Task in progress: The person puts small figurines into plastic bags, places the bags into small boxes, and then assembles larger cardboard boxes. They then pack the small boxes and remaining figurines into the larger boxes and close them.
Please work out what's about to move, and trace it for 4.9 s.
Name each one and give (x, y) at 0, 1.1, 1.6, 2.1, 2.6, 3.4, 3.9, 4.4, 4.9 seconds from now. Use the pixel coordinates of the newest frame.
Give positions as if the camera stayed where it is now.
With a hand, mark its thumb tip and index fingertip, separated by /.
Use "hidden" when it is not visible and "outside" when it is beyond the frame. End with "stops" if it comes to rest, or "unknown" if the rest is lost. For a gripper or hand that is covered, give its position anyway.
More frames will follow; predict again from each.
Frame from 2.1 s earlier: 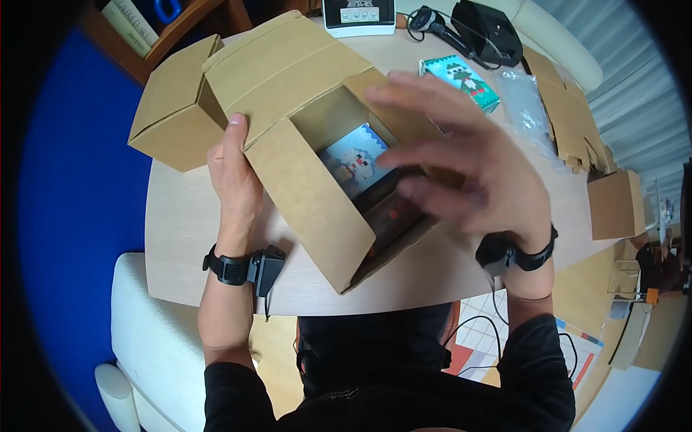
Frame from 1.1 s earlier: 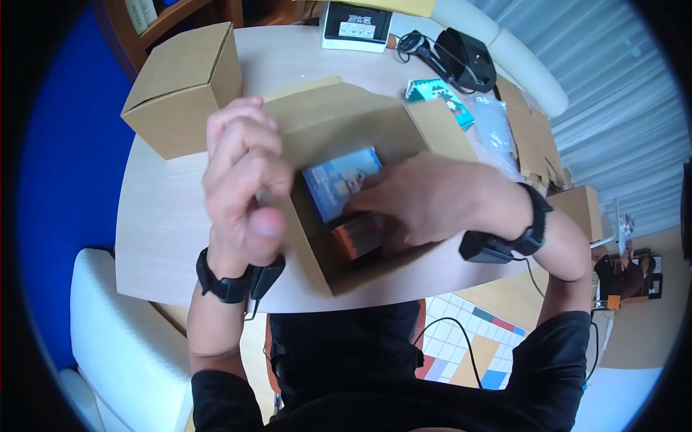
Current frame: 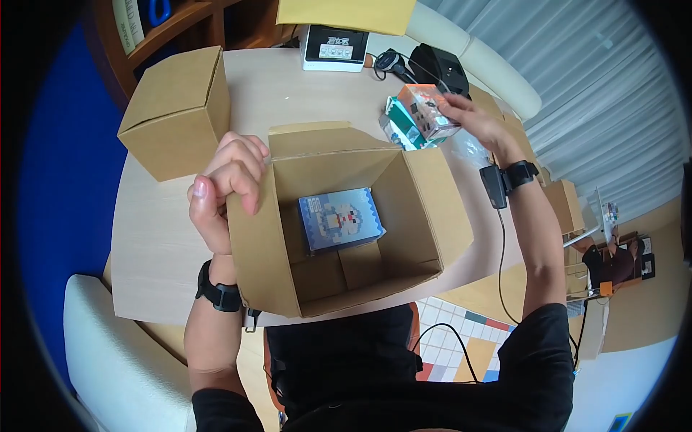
brown cardboard box: (348, 221) (312, 231) (324, 231) (334, 223) (348, 222) (361, 228) (332, 203) (328, 189) (345, 185)
small blue figurine box: (341, 219) (330, 220) (330, 232) (354, 258) (456, 82) (439, 97) stops
left hand: (200, 177)/(246, 209) (213, 186)/(257, 207) (215, 184)/(257, 207) (221, 185)/(262, 209) (216, 179)/(259, 208) (291, 190)/(291, 165) (275, 124)/(279, 132) (269, 142)/(277, 141) (283, 168)/(286, 165)
right hand: (443, 101)/(441, 96) (360, 246)/(330, 199) (348, 249)/(329, 207) (360, 268)/(335, 228) (481, 65)/(469, 40) (493, 123)/(484, 116) (396, 203)/(387, 190) (378, 175)/(364, 169) (435, 166)/(390, 169)

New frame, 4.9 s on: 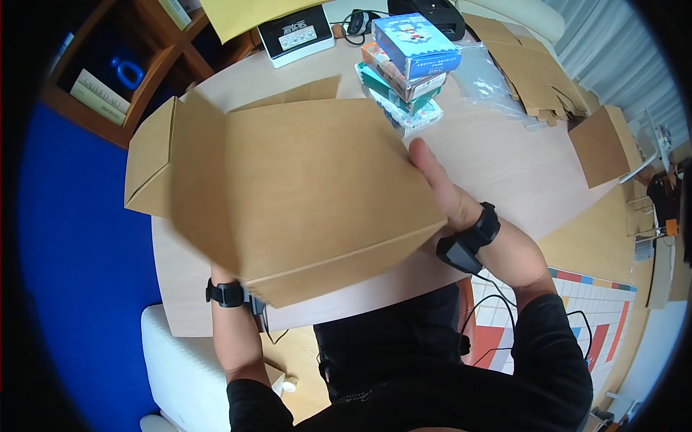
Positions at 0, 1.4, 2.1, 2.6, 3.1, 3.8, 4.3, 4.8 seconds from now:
brown cardboard box: (308, 194) (289, 202) (297, 166) (297, 164) (296, 160) (582, 48) (515, 67) (502, 119)
left hand: (246, 196)/(257, 186) (239, 211)/(248, 195) (221, 202)/(230, 184) (208, 197)/(227, 173) (226, 197)/(234, 180) (188, 174)/(225, 148) (201, 166)/(241, 152) (214, 166)/(253, 155)
right hand: (407, 140)/(356, 159) (466, 191)/(391, 189) (408, 148)/(395, 102) (371, 149)/(402, 84) (380, 147)/(370, 124) (638, 67)/(622, 45) (572, 116)/(572, 91) (546, 173)/(533, 152)

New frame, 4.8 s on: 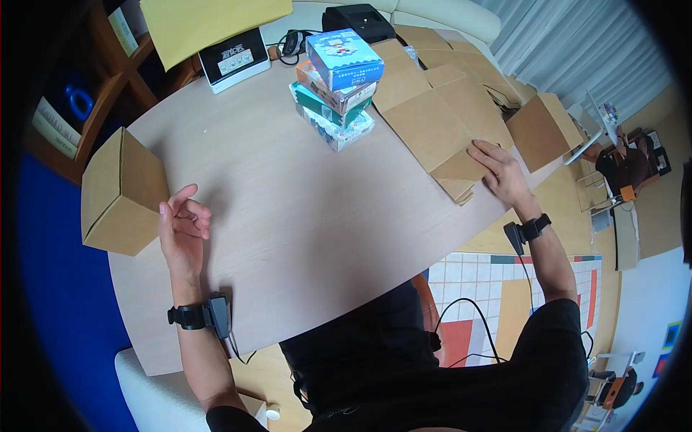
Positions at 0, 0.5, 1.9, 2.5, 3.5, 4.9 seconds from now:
flattened brown cardboard: (470, 59) (470, 59) (463, 65) (486, 33) (459, 60) (459, 60)
left hand: (158, 203)/(195, 189) (182, 198)/(216, 190) (188, 195)/(219, 190) (189, 192)/(220, 188) (198, 197)/(226, 194) (127, 205)/(118, 190)
right hand: (488, 170)/(472, 151) (479, 199)/(466, 174) (464, 77)/(475, 83) (509, 21)/(513, 12) (466, 179)/(471, 154) (275, 208)/(261, 174)

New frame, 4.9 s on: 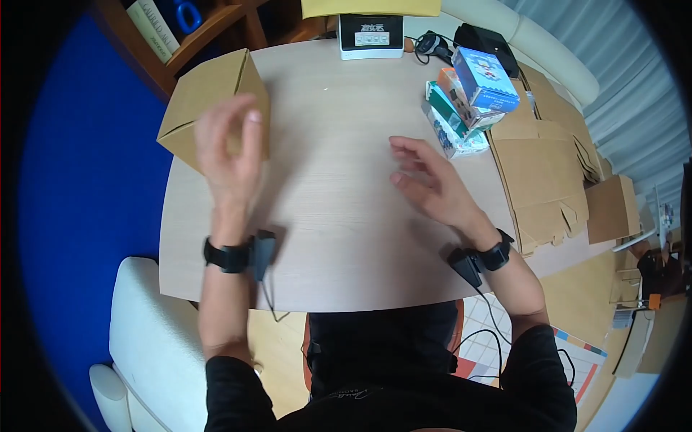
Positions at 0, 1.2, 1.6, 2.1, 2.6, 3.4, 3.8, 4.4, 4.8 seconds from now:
brown cardboard box: (211, 103) (385, 161) (369, 182) (369, 181) (412, 188) (363, 205) (339, 200) (345, 209) (355, 212)
small white patterned figurine box: hidden hidden (388, 171) (392, 166) (395, 168) (412, 124) (424, 78) (367, 123) (367, 123)
small orange and gray figurine box: hidden hidden (420, 195) (415, 193) (400, 193) (363, 193) (341, 205) (314, 198) (340, 202)
left hand: (253, 114)/(248, 97) (371, 187)/(360, 116) (287, 130)/(326, 132) (291, 131)/(293, 132) (342, 201)/(377, 162) (195, 167)/(256, 188) (145, 165)/(182, 192) (165, 134)/(195, 174) (229, 132)/(280, 173)
right hand: (397, 179)/(396, 146) (476, 154)/(480, 127) (511, 210)/(472, 136) (469, 167)/(455, 145) (415, 180)/(394, 158) (437, 157)/(419, 66) (435, 92)/(449, 66) (381, 54)/(371, 29) (375, 225)/(344, 179)

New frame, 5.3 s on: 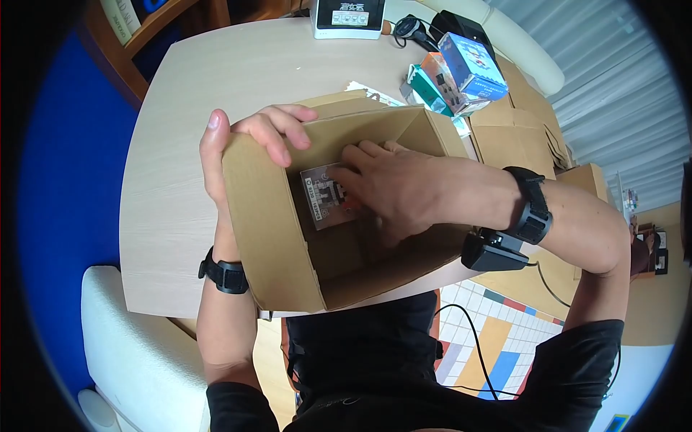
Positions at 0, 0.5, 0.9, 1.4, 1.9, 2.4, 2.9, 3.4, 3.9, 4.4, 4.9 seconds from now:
brown cardboard box: (346, 205) (350, 219) (347, 221) (361, 219) (366, 222) (362, 240) (388, 272) (410, 267) (393, 232) (318, 123) (345, 122)
small orange and gray figurine box: (337, 194) (347, 200) (339, 204) (347, 205) (353, 224) (387, 242) (417, 57) (389, 89) (377, 86) (423, 83) (519, 90)
left hand: (210, 114)/(281, 166) (223, 128)/(297, 175) (216, 133)/(291, 175) (217, 135)/(296, 173) (233, 155)/(301, 191) (256, 172)/(306, 187) (284, 254)/(324, 202) (350, 220)/(371, 171) (308, 168)/(324, 167) (241, 124)/(268, 109) (261, 123)/(282, 109)
right hand: (387, 229)/(339, 170) (360, 224)/(385, 182) (351, 210)/(369, 169) (367, 210)/(368, 185) (366, 220)/(375, 187) (406, 230)/(403, 199) (465, 45)/(444, 57) (411, 107)/(406, 94) (422, 107)/(415, 102) (473, 103)/(398, 101) (537, 178)/(472, 157)

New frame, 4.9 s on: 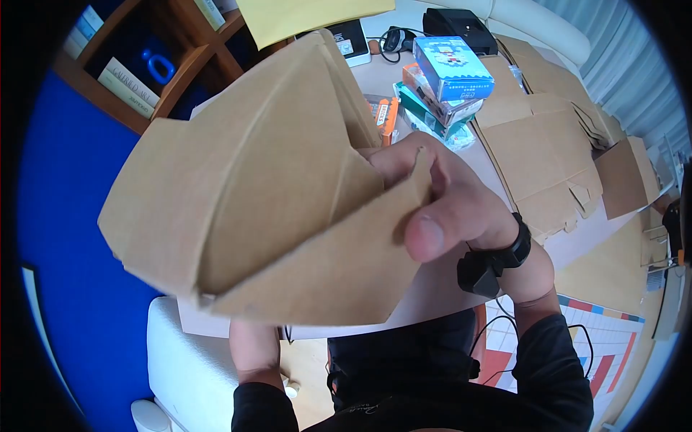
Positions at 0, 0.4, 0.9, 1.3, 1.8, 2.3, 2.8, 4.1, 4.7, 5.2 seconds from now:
brown cardboard box: (270, 194) (292, 187) (304, 170) (303, 166) (309, 172) (303, 161) (297, 174) (576, 42) (553, 134) (538, 152)
left hand: (242, 193)/(261, 174) (240, 199)/(258, 180) (240, 203)/(258, 182) (239, 204)/(255, 183) (234, 205)/(250, 184) (226, 223)/(221, 165) (201, 199)/(213, 163) (261, 172)/(257, 149) (283, 178)/(287, 159) (409, 389)/(436, 379)
right hand: (401, 234)/(342, 216) (486, 140)/(350, 158) (457, 297)/(366, 185) (457, 229)/(406, 155) (377, 175)/(375, 91) (372, 121)/(375, 84) (390, 108)/(372, 67) (610, 136)/(612, 105) (578, 195)/(570, 159) (547, 254)/(560, 187)

